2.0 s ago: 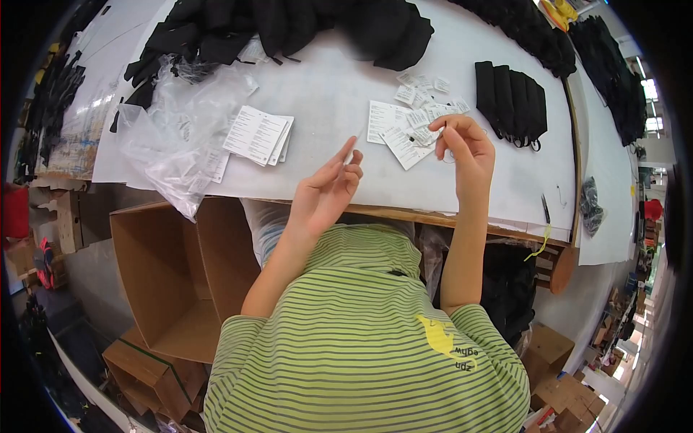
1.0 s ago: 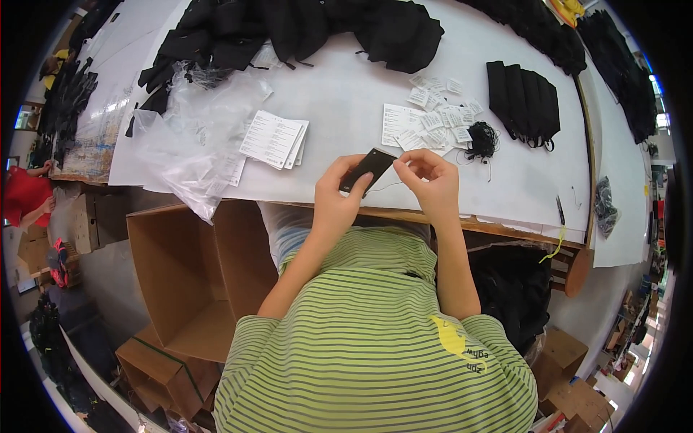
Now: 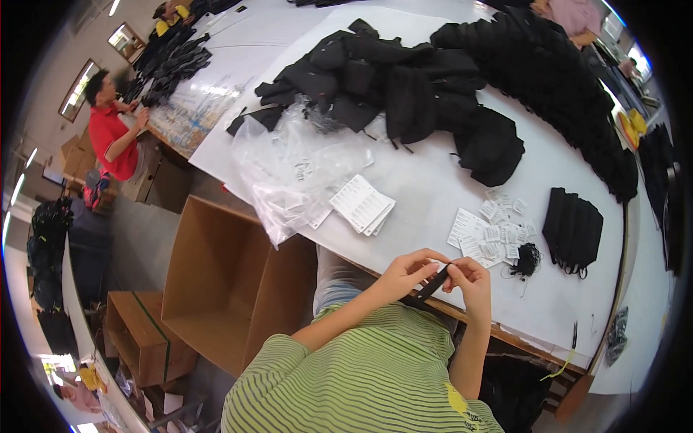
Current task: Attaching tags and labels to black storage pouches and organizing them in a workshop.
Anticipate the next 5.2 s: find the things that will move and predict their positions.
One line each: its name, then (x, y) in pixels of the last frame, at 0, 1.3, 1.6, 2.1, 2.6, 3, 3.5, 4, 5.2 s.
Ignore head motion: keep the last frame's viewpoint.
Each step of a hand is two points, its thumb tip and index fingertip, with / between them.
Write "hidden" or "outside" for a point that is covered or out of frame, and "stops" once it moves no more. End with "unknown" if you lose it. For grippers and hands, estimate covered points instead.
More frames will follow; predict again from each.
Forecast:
black and white hang tag: (433, 284) (431, 304) (458, 306) (457, 302) (456, 299) (455, 295) (449, 301) (464, 275) (456, 305)
black tag string: (449, 266) (449, 289) hidden hidden hidden (460, 280) (456, 280) (455, 281) hidden
black zippered pouch: hidden (444, 212) (442, 209) (443, 227) (439, 230) (451, 225) (445, 227) (445, 227) (440, 254)
left hand: (437, 276)/(446, 263) (443, 178)/(453, 172) (453, 268)/(475, 266) (422, 278)/(431, 264) (418, 280)/(419, 276) (443, 265)/(442, 263) (447, 283)/(445, 281) (448, 280)/(447, 277) (426, 265)/(438, 254)
right hand: (451, 266)/(448, 266) (452, 299)/(448, 302) (474, 303)/(468, 305) (449, 281)/(450, 276) (430, 293)/(430, 285) (472, 289)/(475, 284) (467, 283)/(462, 284) (465, 282)/(460, 283) (460, 267)/(462, 260)

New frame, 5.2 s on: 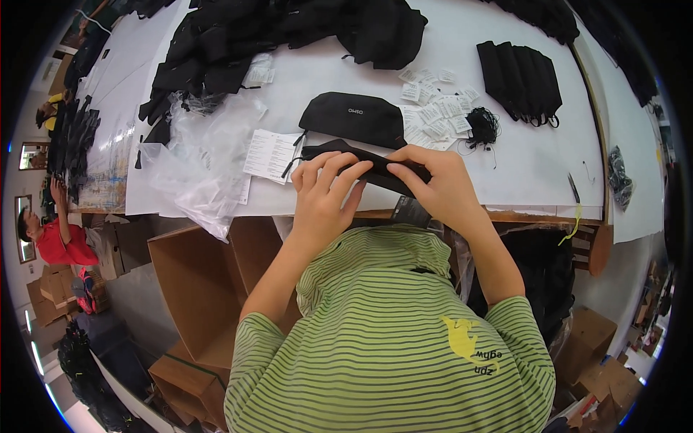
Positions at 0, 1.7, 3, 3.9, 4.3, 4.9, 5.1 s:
black and white hang tag: (412, 212) (422, 216) (463, 137) (458, 126) (454, 124) (462, 120) (460, 125)
black zippered pouch: (366, 166) (364, 187) (357, 184) (355, 184) (355, 185) (361, 182) (364, 182)
left hand: (360, 184)/(363, 166) (367, 214)/(364, 186) (366, 204)/(357, 183) (365, 203)/(356, 186) (367, 205)/(357, 189) (372, 200)/(368, 180) (373, 203)/(368, 191)
right hand: (394, 169)/(394, 160) (421, 232)/(426, 212) (467, 128)/(457, 133) (460, 120)/(446, 117) (456, 115)/(448, 127) (466, 110)/(461, 111) (462, 115)/(454, 120)

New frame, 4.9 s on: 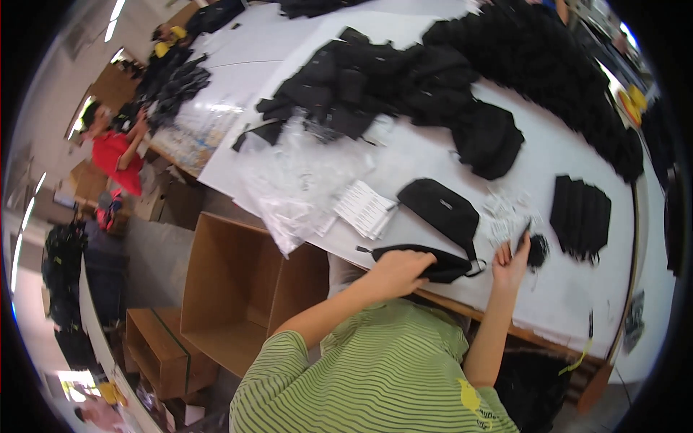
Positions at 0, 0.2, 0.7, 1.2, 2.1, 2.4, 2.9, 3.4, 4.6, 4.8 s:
black zippered pouch: (424, 263) (426, 263) (428, 258) (429, 260) (421, 258) (430, 263) (433, 265) (448, 223) (428, 221) (450, 255)
left hand: (426, 281)/(431, 263) (426, 284)/(426, 272) (428, 279)/(428, 268) (425, 282)/(427, 273) (419, 281)/(426, 266) (440, 242)/(432, 243) (487, 193)/(488, 185) (430, 220)/(409, 186) (426, 223)/(423, 210) (452, 253)/(448, 243)
right hand: (527, 231)/(523, 230) (522, 233)/(515, 237) (520, 236)/(511, 231) (529, 230)/(526, 228) (430, 272)/(433, 264) (438, 283)/(448, 275) (440, 283)/(449, 276) (466, 258)/(477, 250) (479, 258)/(469, 254) (496, 240)/(489, 224)

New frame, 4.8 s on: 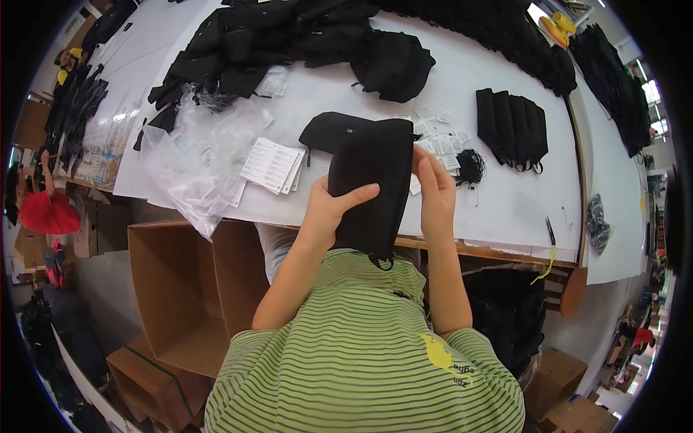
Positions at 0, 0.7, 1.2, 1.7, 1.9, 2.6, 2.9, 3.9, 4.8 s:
black zippered pouch: (371, 186) (368, 191) (330, 174) (329, 159) (352, 161) (433, 158) (567, 137) hidden hidden
black and white hang tag: hidden hidden hidden hidden hidden (276, 159) (272, 165) (272, 159) (304, 199)
left hand: (372, 184)/(366, 175) (366, 173)/(370, 172) (318, 155)/(333, 155) (297, 154)/(314, 145) (325, 165)/(338, 150) (316, 165)/(317, 159) (276, 174)/(260, 150) (258, 168)/(249, 151) (308, 201)/(301, 190)
right hand: (420, 160)/(408, 145) (395, 172)/(401, 163) (362, 230)/(365, 222) (369, 218)/(378, 189) (378, 198)/(385, 170) (475, 165)/(474, 158) (575, 154)/(570, 155) (448, 180)/(449, 176) (456, 203)/(461, 197)

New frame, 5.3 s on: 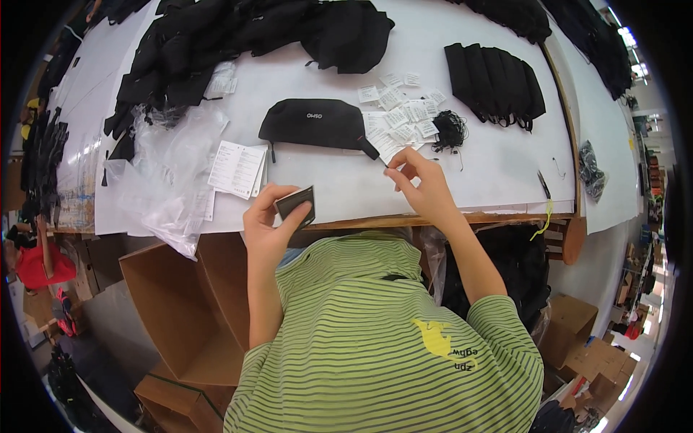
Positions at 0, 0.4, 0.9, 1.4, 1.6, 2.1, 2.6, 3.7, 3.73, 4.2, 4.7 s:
black zippered pouch: (313, 122) (313, 122) (313, 122) (313, 122) (313, 122) (313, 122) (305, 125) (304, 161) (305, 161) (302, 159) (302, 165)
black and white hang tag: (296, 206) (325, 206) (330, 207) (342, 235) (345, 232) (373, 185) (380, 202) (345, 217) (354, 215) (367, 211) (370, 218)
black tag string: (383, 165) (343, 194) (347, 195) (362, 248) (359, 197) (373, 185) (386, 174) (345, 198) (345, 198) (342, 196) hidden
left hand: (307, 207)/(301, 194) (332, 203)/(328, 189) (331, 210)/(334, 191) (329, 215)/(344, 217) (350, 212)/(349, 210) (380, 169)/(379, 165) (361, 160)/(369, 145) (315, 198)/(315, 197) (319, 198)/(318, 197) (331, 200)/(329, 204) (357, 241)/(340, 235)
right hand: (388, 176)/(393, 175) (352, 196)/(353, 189) (353, 199)/(356, 190) (359, 226)/(359, 216) (363, 216)/(366, 209) (391, 193)/(395, 195) (398, 198)/(402, 198) (369, 185)/(373, 175) (365, 184)/(369, 175) (348, 193)/(349, 190) (358, 235)/(360, 227)

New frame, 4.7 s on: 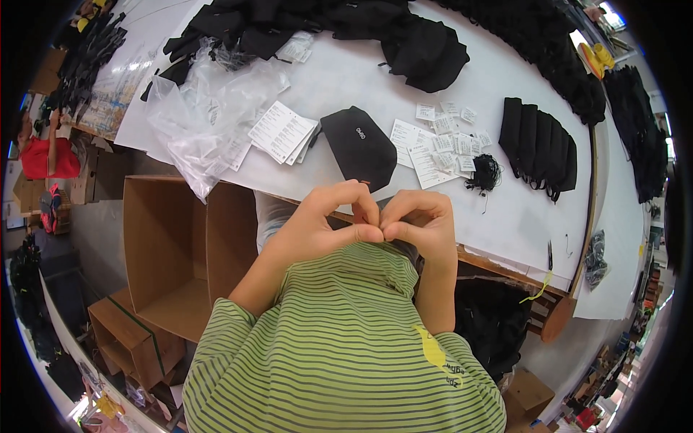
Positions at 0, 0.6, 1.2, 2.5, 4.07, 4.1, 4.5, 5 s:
black zippered pouch: (360, 146) (354, 160) (370, 169) (348, 163) (350, 220) (350, 222) (369, 212) (373, 209)
black and white hang tag: (395, 221) (394, 230) (394, 230) (397, 209) (438, 215) (437, 214) (429, 224) (426, 228)
black tag string: hidden hidden hidden (393, 183) (407, 193) (410, 182) (395, 194) (397, 194)
left hand: (379, 236)/(366, 225) (385, 244)/(374, 242) (359, 187)/(371, 169) (327, 171)/(321, 162) (327, 220)/(326, 206) (329, 226)/(329, 212) (358, 199)/(365, 182) (383, 196)/(380, 190)
right hand: (382, 231)/(386, 224) (355, 184)/(360, 170) (397, 177)/(394, 163) (388, 207)/(399, 176) (428, 193)/(421, 182) (432, 189)/(420, 182) (423, 201)/(408, 194) (417, 206)/(407, 193)

